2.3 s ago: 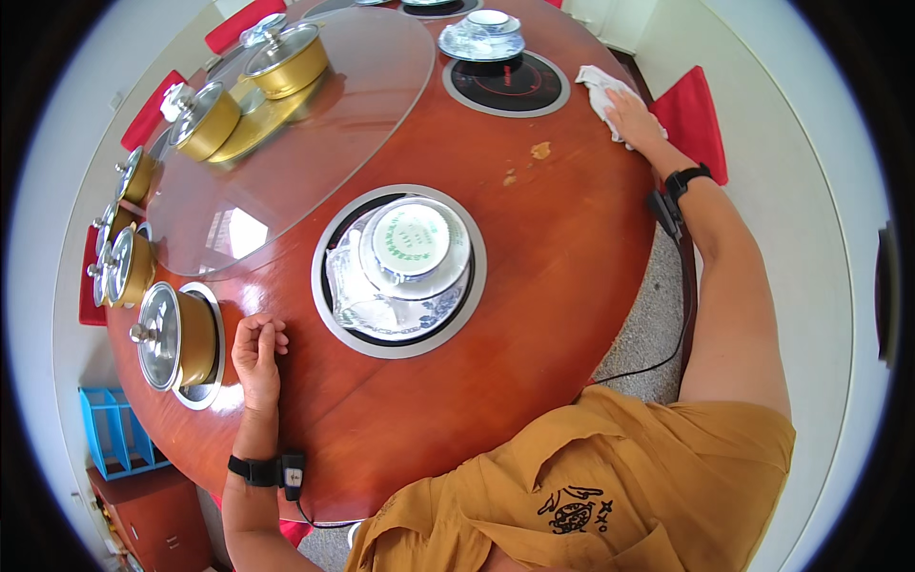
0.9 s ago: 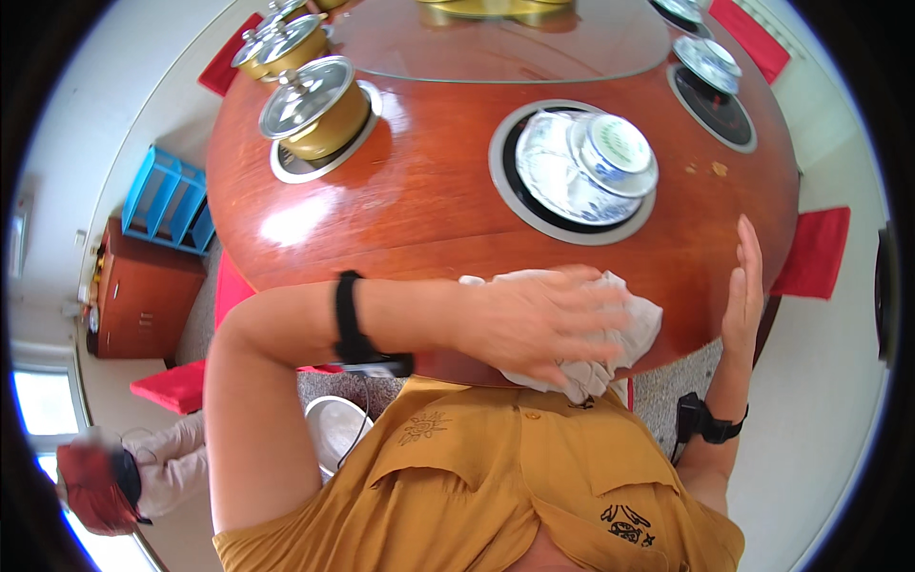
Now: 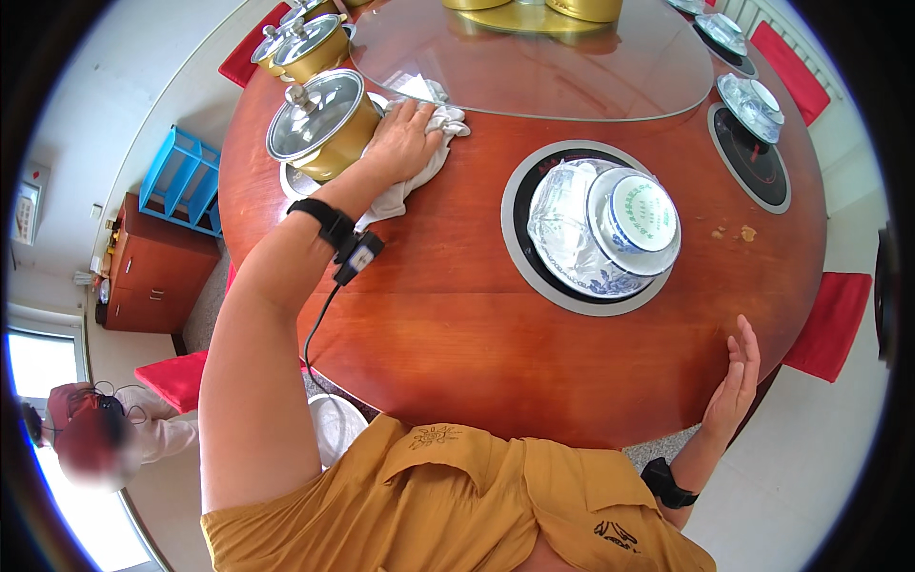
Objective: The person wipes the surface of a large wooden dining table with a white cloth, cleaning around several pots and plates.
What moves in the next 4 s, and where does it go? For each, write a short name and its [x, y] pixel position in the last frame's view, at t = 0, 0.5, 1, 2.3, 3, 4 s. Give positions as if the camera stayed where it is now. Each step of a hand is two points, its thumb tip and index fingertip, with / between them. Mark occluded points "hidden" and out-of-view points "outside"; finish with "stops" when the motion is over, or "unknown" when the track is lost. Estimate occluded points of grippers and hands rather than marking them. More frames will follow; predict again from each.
white cloth: [412, 154] [479, 156] [496, 156] [368, 227] [261, 201] [278, 212]
left hand: [438, 134]/[432, 103] [485, 169]/[519, 141] [521, 164]/[530, 128] [387, 232]/[373, 186] [264, 187]/[251, 174] [289, 200]/[286, 172]
right hand: [742, 359]/[746, 323] [734, 361]/[737, 327] [725, 358]/[730, 329] [723, 358]/[728, 328] [728, 357]/[733, 327] [715, 358]/[725, 328]

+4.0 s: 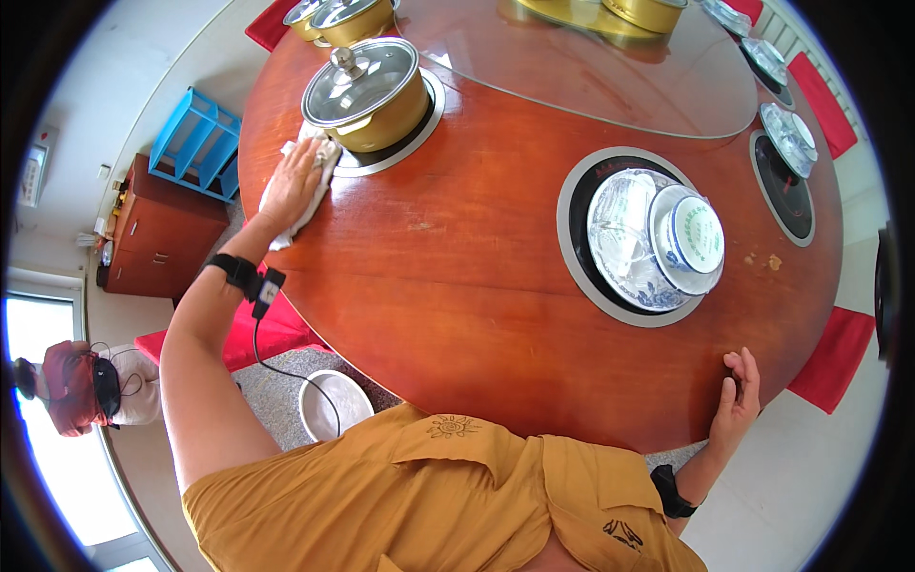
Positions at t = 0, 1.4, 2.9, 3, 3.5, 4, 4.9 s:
white cloth: [303, 183] [518, 149] [341, 214] [298, 206] [258, 153] [295, 121] [259, 163]
left hand: [316, 171]/[315, 141] [541, 168]/[564, 136] [353, 213]/[356, 178] [303, 193]/[298, 168] [256, 137]/[251, 131] [308, 112]/[313, 95] [264, 147]/[253, 144]

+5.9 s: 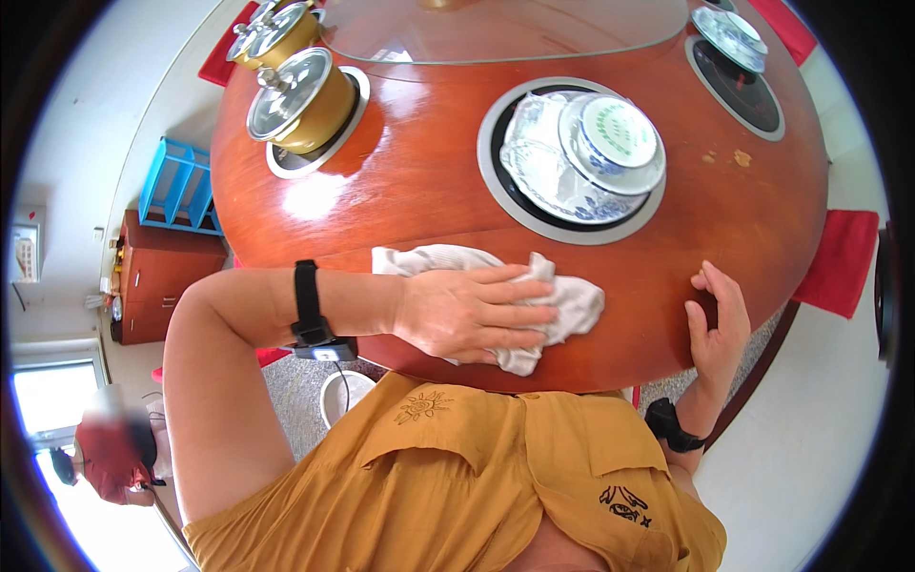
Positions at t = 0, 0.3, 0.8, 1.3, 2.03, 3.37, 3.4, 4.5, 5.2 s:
white cloth: [503, 303] [582, 313] [561, 309] [683, 286] [796, 164] [788, 132] [786, 127] [737, 272] [728, 234]
left hand: [489, 355]/[538, 333] [594, 367]/[633, 347] [416, 142]/[434, 154] [390, 150]/[404, 148] [391, 149]/[401, 136] [390, 158]/[398, 147] [390, 158]/[398, 148] [398, 155]/[404, 149] [398, 156]/[404, 147]
right hand: [691, 298]/[707, 265] [694, 294]/[709, 260] [543, 373]/[536, 317] [669, 317]/[670, 277] [781, 149]/[791, 134] [772, 111]/[776, 105] [777, 114]/[781, 109] [730, 294]/[745, 259] [758, 212]/[777, 162]

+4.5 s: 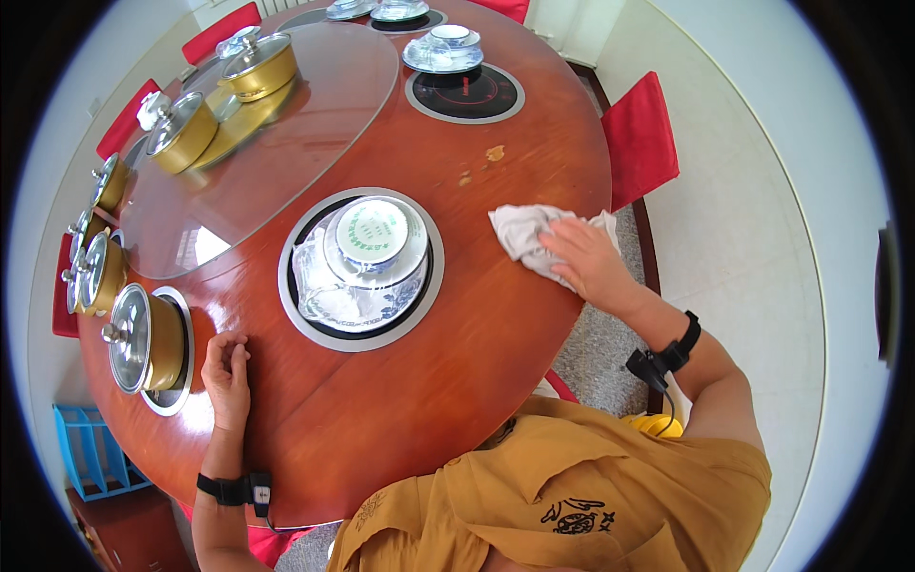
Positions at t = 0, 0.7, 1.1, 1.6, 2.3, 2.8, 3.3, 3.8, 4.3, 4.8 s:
white cloth: [550, 243] [520, 225] [495, 182] [436, 123] [448, 190] [520, 272] [451, 144] [417, 148] [444, 138] [546, 152]
right hand: [559, 262]/[550, 229] [532, 187]/[523, 135] [465, 193]/[442, 163] [398, 121]/[399, 93] [439, 211]/[408, 189] [523, 303]/[489, 286] [424, 138]/[408, 119] [389, 153]/[377, 133] [424, 129]/[418, 105] [530, 147]/[523, 125]

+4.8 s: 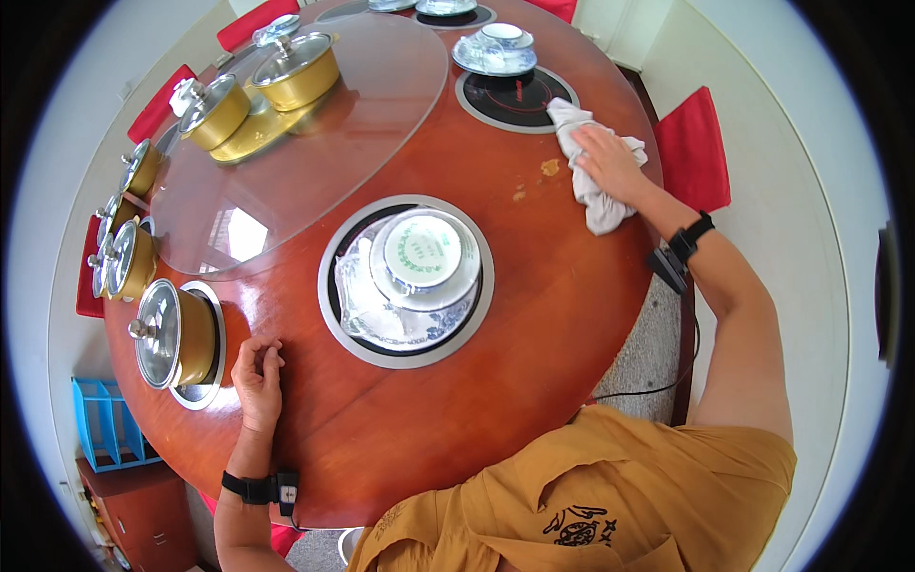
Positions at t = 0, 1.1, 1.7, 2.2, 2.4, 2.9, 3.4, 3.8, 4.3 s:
white cloth: [596, 166] [355, 426] [305, 339] [286, 305] [288, 275] [316, 267] [296, 310] [285, 330] [241, 315]
left hand: [272, 351]/[274, 345] [235, 349]/[229, 325] [289, 366]/[315, 332] [292, 336]/[280, 282] [282, 310]/[289, 254] [316, 309]/[308, 265] [273, 368]/[273, 332] [316, 365]/[309, 317] [265, 301]/[236, 281]
right hand: [580, 159]/[574, 135] [307, 434]/[275, 406] [569, 325]/[558, 291] [569, 331]/[558, 299] [561, 339]/[550, 308] [561, 340]/[552, 310] [568, 339]/[559, 312] [558, 338]/[548, 312] [564, 338]/[555, 312]

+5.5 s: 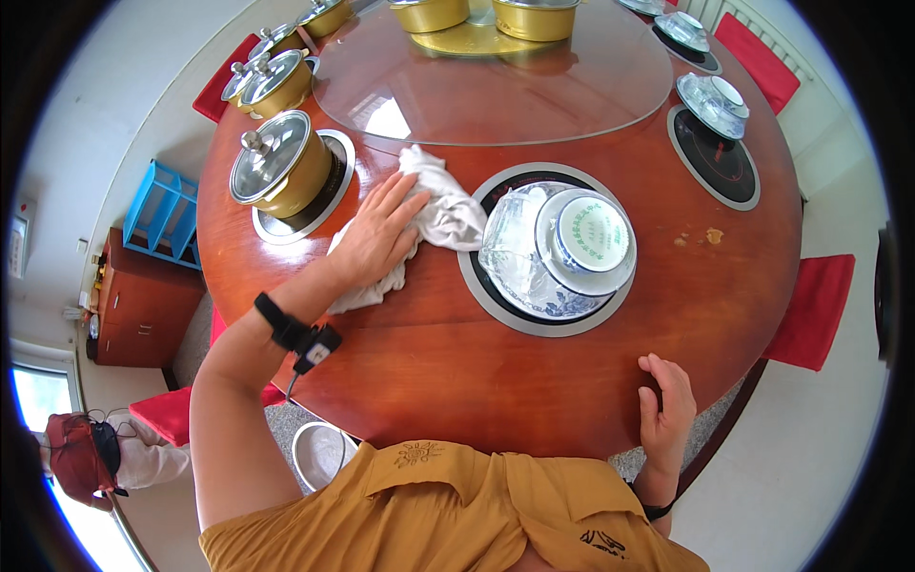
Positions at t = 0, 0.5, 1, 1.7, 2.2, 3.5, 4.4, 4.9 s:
white cloth: [410, 226] [462, 191] [410, 302] [365, 205] [458, 363] [699, 248] [573, 167] [667, 229]
left hand: [410, 231]/[425, 194] [464, 196]/[496, 175] [389, 336]/[427, 312] [369, 212]/[366, 177] [434, 400]/[480, 369] [429, 301]/[443, 245] [423, 301]/[439, 241] [419, 291]/[435, 239]
right hand: [643, 386]/[652, 360] [645, 383]/[654, 359] [644, 383]/[652, 359] [648, 378]/[653, 354] [644, 382]/[652, 357] [681, 243]/[666, 217] [544, 183]/[525, 186] [647, 239]/[625, 219]

